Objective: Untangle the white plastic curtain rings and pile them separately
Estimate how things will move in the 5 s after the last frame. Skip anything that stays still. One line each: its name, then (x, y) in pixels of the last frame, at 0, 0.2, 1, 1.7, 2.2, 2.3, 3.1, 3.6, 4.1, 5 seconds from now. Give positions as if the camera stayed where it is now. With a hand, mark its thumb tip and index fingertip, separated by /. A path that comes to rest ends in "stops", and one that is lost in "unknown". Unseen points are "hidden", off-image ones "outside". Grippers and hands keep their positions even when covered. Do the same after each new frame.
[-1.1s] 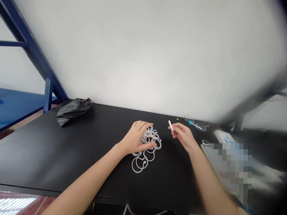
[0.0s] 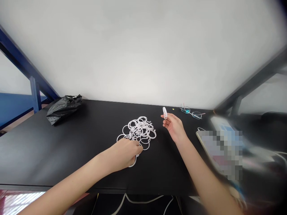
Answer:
white plastic curtain ring: (165, 113) (165, 112) (166, 112) (166, 112) (165, 113) (165, 113) (153, 119) (145, 121) (140, 128) (139, 130)
white plastic curtain ring: (132, 161) (134, 155) (122, 138) (122, 138) (122, 138) (122, 138) (122, 138) hidden hidden hidden
white plastic curtain ring: (137, 152) (137, 152) (137, 152) (137, 152) (145, 153) (146, 144) (138, 124) hidden hidden hidden
left hand: (132, 153)/(135, 157) (133, 147)/(137, 151) (141, 150)/(144, 149) (137, 135)/(141, 137) (143, 157)/(141, 161) (145, 147)/(143, 151) (144, 126)/(144, 115) (146, 126)/(147, 117) (146, 126)/(145, 126) (136, 125)/(140, 126)
right hand: (165, 114)/(165, 115) (165, 114)/(165, 115) (165, 114)/(166, 115) (166, 114)/(166, 115) (165, 114)/(164, 116) (165, 115)/(165, 116) (156, 118)/(157, 120) (150, 125)/(151, 121) (146, 129)/(145, 130) (144, 134)/(139, 131)

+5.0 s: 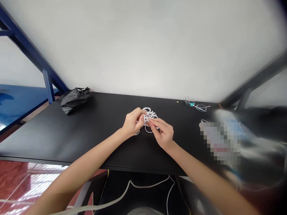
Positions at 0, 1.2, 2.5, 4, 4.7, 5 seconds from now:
white plastic curtain ring: (146, 119) (120, 103) (111, 111) stops
white plastic curtain ring: hidden hidden (134, 120) (139, 119) (138, 124) (137, 125)
left hand: (143, 115)/(146, 116) (127, 105)/(120, 104) (138, 119)/(139, 120) (143, 125)/(145, 114) (140, 124)/(142, 122) (137, 122)/(140, 123)
right hand: (151, 123)/(146, 121) (160, 115)/(159, 108) (157, 125)/(156, 122) (148, 124)/(146, 122) (145, 128)/(141, 127) (145, 130)/(140, 130)

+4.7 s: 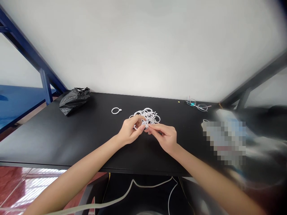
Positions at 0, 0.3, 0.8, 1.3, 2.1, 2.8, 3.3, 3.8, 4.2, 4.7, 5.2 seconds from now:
white plastic curtain ring: (143, 124) (142, 126) (144, 127) (116, 108) (115, 111) (114, 114) stops
white plastic curtain ring: hidden hidden hidden hidden hidden hidden hidden hidden (135, 117) (138, 118) (144, 119)
left hand: (145, 125)/(146, 122) (141, 123)/(144, 124) (141, 123)/(144, 125) (123, 103)/(120, 107) (138, 120)/(136, 122) (137, 125)/(137, 125) (132, 117)/(129, 121) (136, 118)/(134, 116) (139, 116)/(137, 114) (140, 113)/(141, 113) (146, 124)/(148, 112)
right hand: (150, 129)/(146, 128) (149, 131)/(145, 131) (150, 132)/(146, 131) (163, 119)/(158, 114) (164, 116)/(159, 114) (158, 120)/(154, 121) (157, 120)/(153, 122) (157, 121)/(152, 123) (155, 122)/(151, 126) (147, 128)/(147, 121) (152, 123)/(150, 123)

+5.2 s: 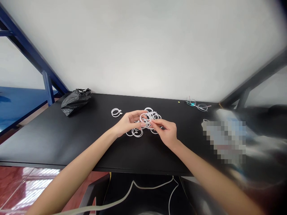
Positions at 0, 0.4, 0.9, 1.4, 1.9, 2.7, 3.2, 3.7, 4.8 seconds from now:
white plastic curtain ring: (144, 118) (142, 119) (142, 119) (129, 109) (119, 110) stops
white plastic curtain ring: hidden hidden hidden hidden hidden (132, 124) (135, 121) (142, 123) (142, 121)
left hand: (146, 124)/(148, 112) (145, 127)/(146, 114) (144, 128)/(145, 116) (132, 113)/(130, 107) (123, 112)/(119, 109) (130, 129)/(134, 126) (139, 118)/(136, 117) (145, 121)/(143, 119) (146, 127)/(145, 117)
right hand: (152, 123)/(150, 123) (153, 123)/(150, 121) (154, 124)/(149, 123) (155, 121)/(151, 115) (156, 120)/(151, 119) (156, 121)/(152, 121) (151, 125)/(148, 122) (149, 127)/(147, 124) (153, 125)/(149, 124)

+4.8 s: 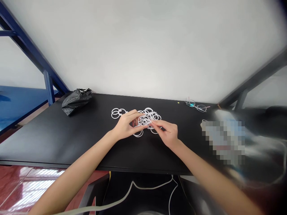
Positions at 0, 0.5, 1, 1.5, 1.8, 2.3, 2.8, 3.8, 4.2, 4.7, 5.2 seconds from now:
white plastic curtain ring: (143, 121) (142, 118) (121, 111) (124, 107) stops
white plastic curtain ring: hidden hidden hidden hidden hidden (138, 117) (146, 122) (144, 121) (144, 122) (144, 122) (142, 121)
left hand: (147, 127)/(146, 117) (145, 123)/(144, 114) (122, 111)/(119, 108) (132, 118)/(135, 114) (134, 122)/(136, 120) (138, 118)/(140, 119) (143, 124)/(146, 125) (148, 127)/(146, 117) (148, 128)/(146, 118) (148, 128)/(146, 119) (146, 124)/(145, 116)
right hand: (154, 124)/(150, 124) (152, 124)/(150, 120) (155, 121)/(154, 118) (157, 121)/(154, 118) (157, 121)/(153, 119) (156, 121)/(153, 118) (152, 122)/(153, 114) (154, 122)/(151, 120) (153, 123)/(150, 123) (153, 124)/(150, 125) (152, 124)/(152, 120)

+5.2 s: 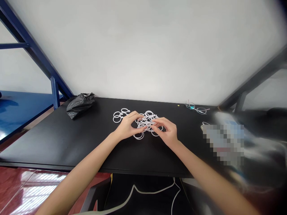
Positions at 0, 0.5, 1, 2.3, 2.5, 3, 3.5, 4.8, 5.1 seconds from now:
white plastic curtain ring: (142, 123) (125, 116) (124, 117) stops
white plastic curtain ring: hidden hidden hidden (142, 123) (143, 123) (141, 122) (142, 120) (150, 124) (149, 124)
left hand: (146, 126)/(145, 119) (127, 118)/(129, 113) (121, 119)/(126, 113) (142, 125)/(144, 126) (142, 123)/(145, 124) (141, 122)/(145, 120) (143, 122)/(144, 118) (145, 124)/(146, 118) (145, 124)/(147, 121)
right hand: (152, 126)/(152, 122) (155, 125)/(153, 122) (156, 124)/(153, 121) (145, 134)/(144, 131) (146, 132)/(145, 132) (148, 130)/(145, 131) (151, 126)/(149, 124) (147, 130)/(155, 124) (147, 130)/(155, 119)

